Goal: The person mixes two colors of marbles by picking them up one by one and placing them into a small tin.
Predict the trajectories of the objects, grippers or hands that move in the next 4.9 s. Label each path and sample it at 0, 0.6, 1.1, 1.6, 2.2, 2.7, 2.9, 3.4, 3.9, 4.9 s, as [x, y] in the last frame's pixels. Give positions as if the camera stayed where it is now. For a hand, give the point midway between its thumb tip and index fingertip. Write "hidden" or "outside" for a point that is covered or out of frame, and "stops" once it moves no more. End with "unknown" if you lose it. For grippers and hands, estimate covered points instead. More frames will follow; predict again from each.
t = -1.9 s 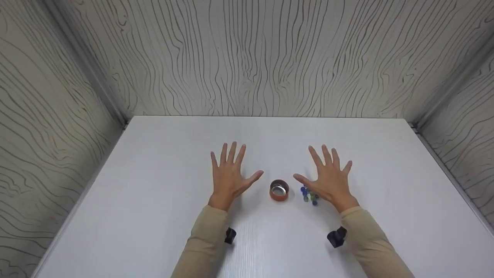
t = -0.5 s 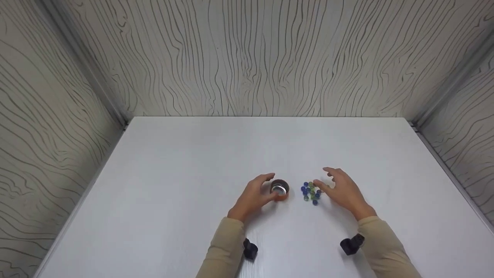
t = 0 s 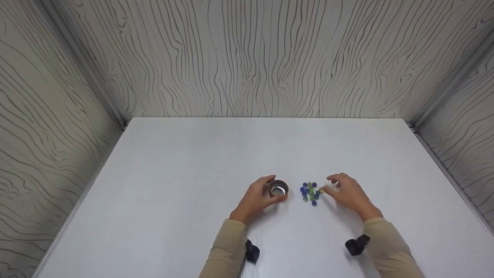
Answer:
pale green glass marble: [325, 187] [325, 187] [327, 187] [327, 187] [327, 188] [327, 188] [324, 187] [319, 187] [313, 186] [300, 188]
right hand: [330, 191] [333, 195] [333, 195] [334, 196] [334, 196] [333, 195] [331, 195] [326, 193] [319, 193] [305, 195]

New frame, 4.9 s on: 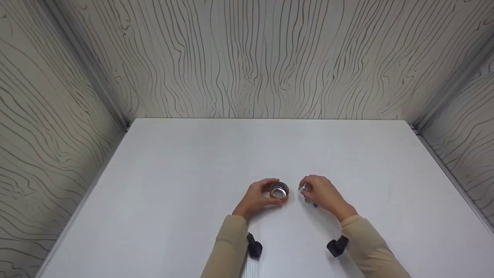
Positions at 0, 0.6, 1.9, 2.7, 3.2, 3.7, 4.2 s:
pale green glass marble: [301, 189] [294, 190] [287, 191] hidden hidden hidden hidden
right hand: [307, 196] [300, 196] [294, 198] [298, 199] [302, 201] [307, 203] [312, 205]

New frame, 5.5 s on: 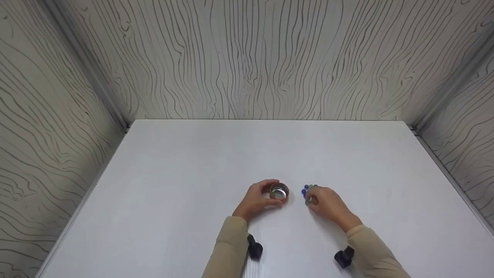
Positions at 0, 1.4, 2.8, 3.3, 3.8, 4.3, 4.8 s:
green glass marble: [307, 202] [307, 199] [296, 194] [292, 193] [289, 193] stops
right hand: [314, 209] [313, 207] [302, 201] [298, 200] [295, 200] stops

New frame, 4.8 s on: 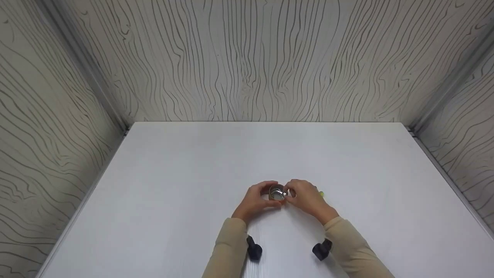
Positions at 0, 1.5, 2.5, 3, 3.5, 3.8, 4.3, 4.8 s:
right hand: [291, 201] [296, 202] [308, 201] [313, 204] [316, 206] [319, 209] [322, 214] [322, 215]

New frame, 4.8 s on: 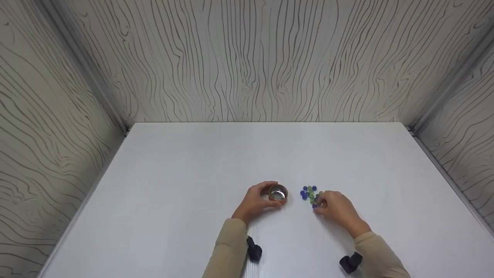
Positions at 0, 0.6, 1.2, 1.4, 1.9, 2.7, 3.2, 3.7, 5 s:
blue glass marble: [315, 205] [316, 206] [315, 205] [315, 205] [309, 202] [300, 197] [293, 194] [289, 194] [278, 192]
right hand: [322, 215] [322, 215] [322, 214] [321, 213] [316, 210] [306, 204] [300, 202] [296, 200] [292, 200]

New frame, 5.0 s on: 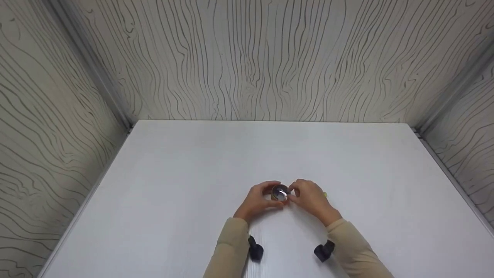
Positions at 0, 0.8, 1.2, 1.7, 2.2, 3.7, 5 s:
right hand: [295, 201] [303, 199] [309, 197] [315, 198] [318, 201] [315, 206] [314, 206]

